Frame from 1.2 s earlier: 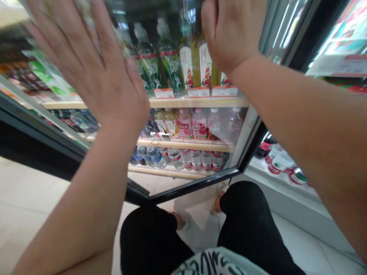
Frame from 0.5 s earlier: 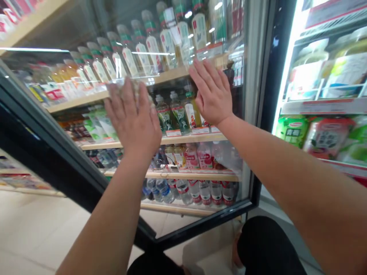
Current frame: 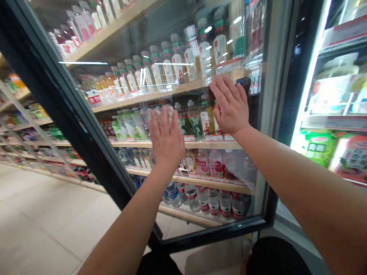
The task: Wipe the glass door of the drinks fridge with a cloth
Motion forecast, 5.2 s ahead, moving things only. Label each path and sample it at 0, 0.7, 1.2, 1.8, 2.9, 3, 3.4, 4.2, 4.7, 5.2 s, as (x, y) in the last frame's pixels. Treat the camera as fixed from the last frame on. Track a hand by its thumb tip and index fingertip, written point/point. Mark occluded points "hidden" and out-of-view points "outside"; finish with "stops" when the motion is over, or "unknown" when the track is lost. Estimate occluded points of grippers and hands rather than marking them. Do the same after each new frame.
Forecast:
crumpled whitish cloth: (163, 115) (135, 130) (183, 134) (204, 111) (182, 108) (190, 92) (188, 79) (207, 73) (176, 86) (177, 108)
left hand: (181, 133)/(178, 113) (156, 143)/(147, 126) (188, 146)/(194, 130) (213, 130)/(215, 111) (149, 119)/(138, 95) (148, 118)/(138, 95) (149, 118)/(138, 95) (152, 117)/(140, 96) stops
right hand: (216, 107)/(209, 84) (215, 107)/(209, 86) (215, 107)/(209, 85) (206, 127)/(197, 107) (185, 123)/(172, 114) (188, 110)/(175, 95) (188, 101)/(175, 81) (201, 92)/(193, 72) (181, 105)/(167, 93) (186, 124)/(170, 117)

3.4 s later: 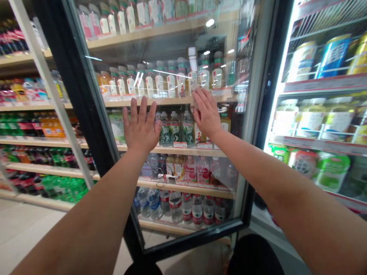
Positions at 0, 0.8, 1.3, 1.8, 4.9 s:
crumpled whitish cloth: (198, 97) (212, 95) (188, 101) (185, 117) hidden
right hand: (196, 113)/(188, 97) (206, 108)/(202, 92) (189, 116)/(179, 104) (191, 131)/(179, 124) unknown

